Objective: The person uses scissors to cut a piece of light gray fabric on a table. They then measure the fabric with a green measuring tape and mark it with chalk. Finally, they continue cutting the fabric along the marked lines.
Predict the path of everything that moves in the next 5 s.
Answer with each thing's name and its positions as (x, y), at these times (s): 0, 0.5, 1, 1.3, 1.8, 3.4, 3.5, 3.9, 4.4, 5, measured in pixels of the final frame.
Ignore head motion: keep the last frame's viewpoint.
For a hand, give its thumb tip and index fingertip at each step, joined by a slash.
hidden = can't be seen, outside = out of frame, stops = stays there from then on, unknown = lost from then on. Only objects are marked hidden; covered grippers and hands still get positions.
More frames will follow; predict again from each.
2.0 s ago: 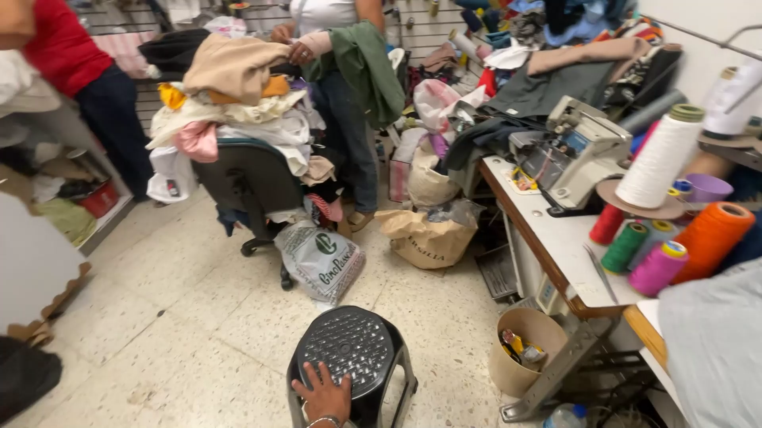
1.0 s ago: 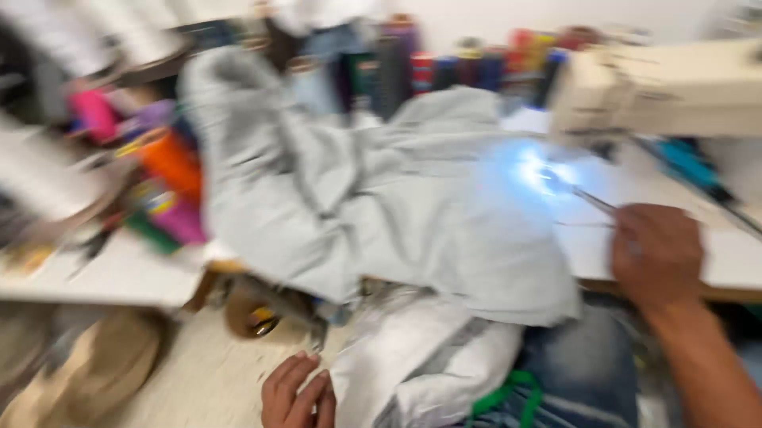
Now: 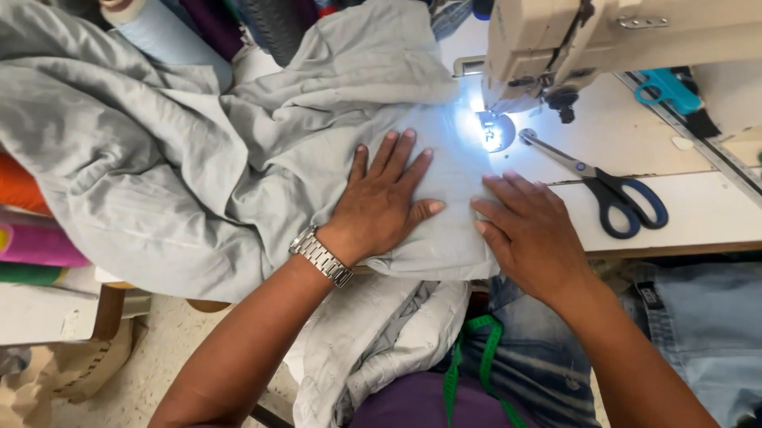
black-handled scissors: (595, 177) (596, 180) (575, 190) (569, 312) (459, 364) (456, 340) (450, 342) stops
light gray fabric garment: (262, 166) (285, 183) (274, 182) (280, 175) (283, 176) (276, 175) (276, 175) (277, 185) stops
left hand: (441, 206)/(425, 157) (420, 286)/(427, 282) (417, 282)/(426, 283) (416, 285)/(423, 286) (419, 286)/(430, 287) unknown
right hand: (477, 224)/(474, 204) (627, 222)/(623, 202) (625, 226)/(620, 184) (569, 318)/(570, 257) (484, 405)/(470, 360) (470, 382)/(472, 341) (462, 377)/(463, 344) (460, 387)/(454, 347) (445, 391)/(451, 346) (446, 400)/(455, 350)

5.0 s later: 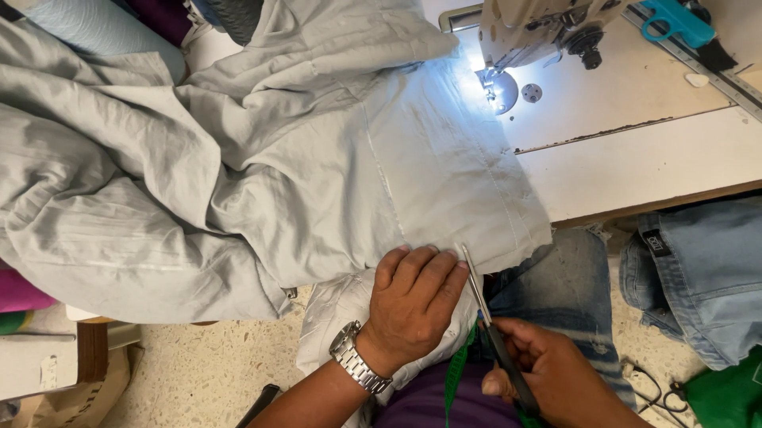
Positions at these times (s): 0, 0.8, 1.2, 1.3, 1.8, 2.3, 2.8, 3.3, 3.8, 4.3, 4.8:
black-handled scissors: (491, 328) (490, 326) (489, 326) (489, 323) (490, 325) (495, 324) (494, 319) (494, 318) (491, 313) (488, 300) (490, 280)
left hand: (451, 278)/(464, 267) (453, 279)/(466, 275) (452, 279)/(466, 273) (452, 279)/(467, 276) (452, 276)/(466, 273) (451, 277)/(464, 274) (451, 279)/(466, 278) (456, 287)/(469, 286) (458, 296)/(471, 293) (460, 299)/(474, 294) (459, 302)/(476, 295)
right hand: (479, 378)/(478, 325) (477, 374)/(475, 323) (476, 374)/(479, 324) (475, 369)/(478, 318) (479, 370)/(478, 325) (484, 368)/(491, 336) (479, 365)/(487, 332) (478, 355)/(488, 332) (474, 352)/(489, 330) (472, 343)/(486, 320) (473, 326)/(487, 303)

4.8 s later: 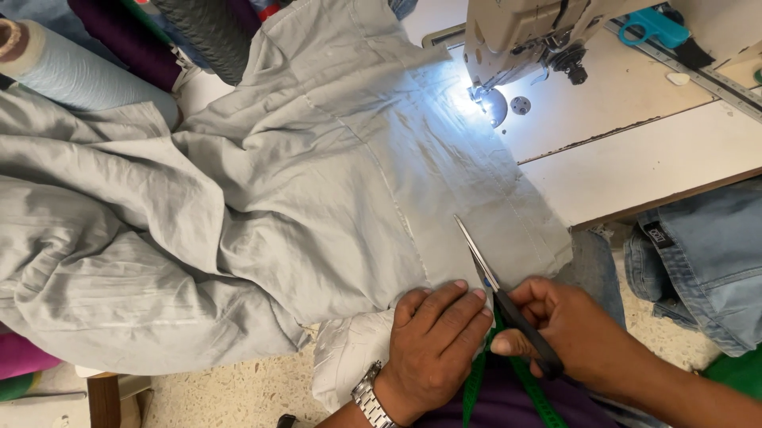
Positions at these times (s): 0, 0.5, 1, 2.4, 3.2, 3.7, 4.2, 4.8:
black-handled scissors: (500, 294) (495, 277) (492, 269) (486, 256) (497, 294) (498, 292) (505, 301) (502, 299)
left hand: (474, 324)/(490, 314) (479, 318)/(490, 312) (479, 314)/(488, 307) (444, 246)/(416, 183) (454, 280)/(426, 210) (460, 275)/(449, 244) (458, 271)/(452, 242) (448, 261)/(459, 250)
right hand: (489, 343)/(500, 317) (482, 328)/(503, 297) (480, 313)/(502, 290) (473, 299)/(495, 276) (488, 340)/(508, 316) (483, 334)/(501, 315) (490, 344)/(510, 325) (488, 344)/(509, 325)

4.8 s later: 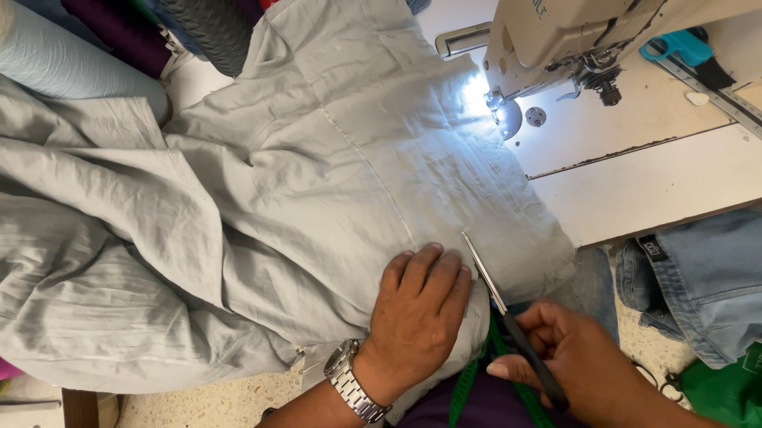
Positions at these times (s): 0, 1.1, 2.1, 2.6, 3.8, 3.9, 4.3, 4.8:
black-handled scissors: (506, 316) (503, 294) (497, 282) (512, 323) (501, 305) (503, 309) (503, 310) (504, 317)
light gray fabric garment: (274, 220) (275, 217) (274, 217) (279, 229) (277, 230) (279, 229) (280, 231) (282, 237)
left hand: (458, 281)/(469, 270) (456, 287)/(468, 280) (461, 302)/(473, 294) (492, 368)/(485, 359) (447, 292)/(463, 276) (449, 295)/(464, 280) (455, 311)/(469, 297) (464, 333)/(474, 321)
right hand: (491, 364)/(511, 343) (485, 341)/(510, 322) (481, 326)/(504, 307) (500, 365)/(508, 340) (488, 354)/(511, 337) (488, 356)/(508, 337) (485, 357)/(510, 340) (486, 361)/(509, 344)

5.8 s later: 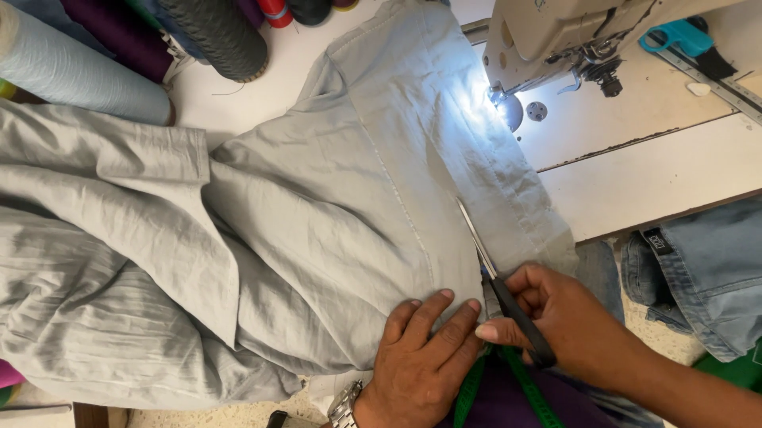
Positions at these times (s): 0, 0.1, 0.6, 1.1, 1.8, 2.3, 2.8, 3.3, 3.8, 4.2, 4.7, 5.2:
black-handled scissors: (497, 281) (496, 280) (498, 269) (496, 262) (501, 305) (499, 318) (493, 304) (492, 302) (488, 294) (479, 280) (471, 270) (469, 263)
light gray fabric garment: (286, 240) (286, 241) (287, 242) (287, 243) (286, 248) (283, 270) (286, 265) (286, 262) (285, 261) (284, 263) stops
left hand: (475, 338)/(483, 325) (475, 337)/(481, 327) (474, 339)/(482, 331) (472, 341)/(481, 335) (458, 278)/(431, 215) (449, 286)/(434, 249) (447, 287)/(448, 260) (422, 291)/(447, 259) (424, 291)/(447, 258) (423, 292)/(448, 260) (429, 295)/(447, 263) (429, 294)/(448, 264)
right hand: (479, 329)/(499, 307) (482, 330)/(504, 309) (482, 316)/(506, 299) (479, 313)/(506, 296) (487, 352)/(506, 334) (489, 362)/(495, 336) (480, 359)/(493, 332) (477, 356)/(494, 326) (473, 343)/(494, 322) (464, 332)/(490, 312) (455, 326)/(487, 294) (451, 312)/(479, 287)

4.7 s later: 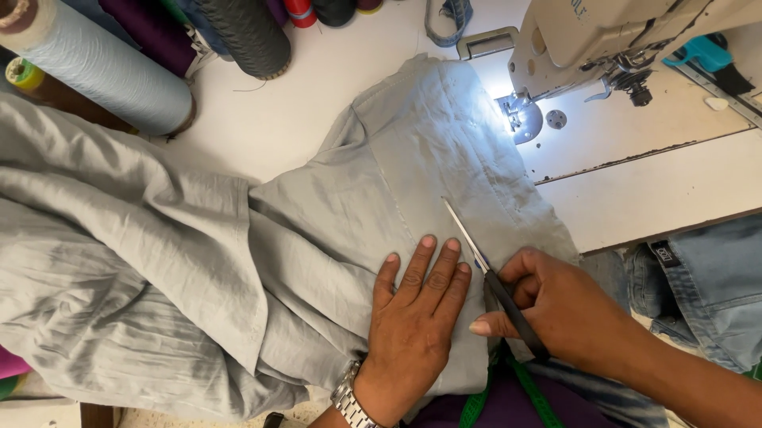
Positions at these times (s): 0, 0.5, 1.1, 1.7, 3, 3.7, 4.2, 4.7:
black-handled scissors: (489, 273) (488, 266) (489, 262) (480, 243) (466, 213) (466, 201) (464, 193) (465, 194)
left hand: (449, 296)/(467, 265) (448, 295)/(468, 266) (449, 297)/(467, 268) (446, 295)/(467, 265) (443, 298)/(466, 268) (441, 298)/(467, 267) (447, 299)/(470, 269) (431, 283)/(449, 250)
right hand: (473, 328)/(504, 298) (470, 314)/(497, 291) (465, 308)/(498, 287) (460, 285)/(489, 268) (445, 248)/(476, 235) (446, 238)/(476, 225) (443, 231)/(476, 212) (445, 228)/(481, 207)

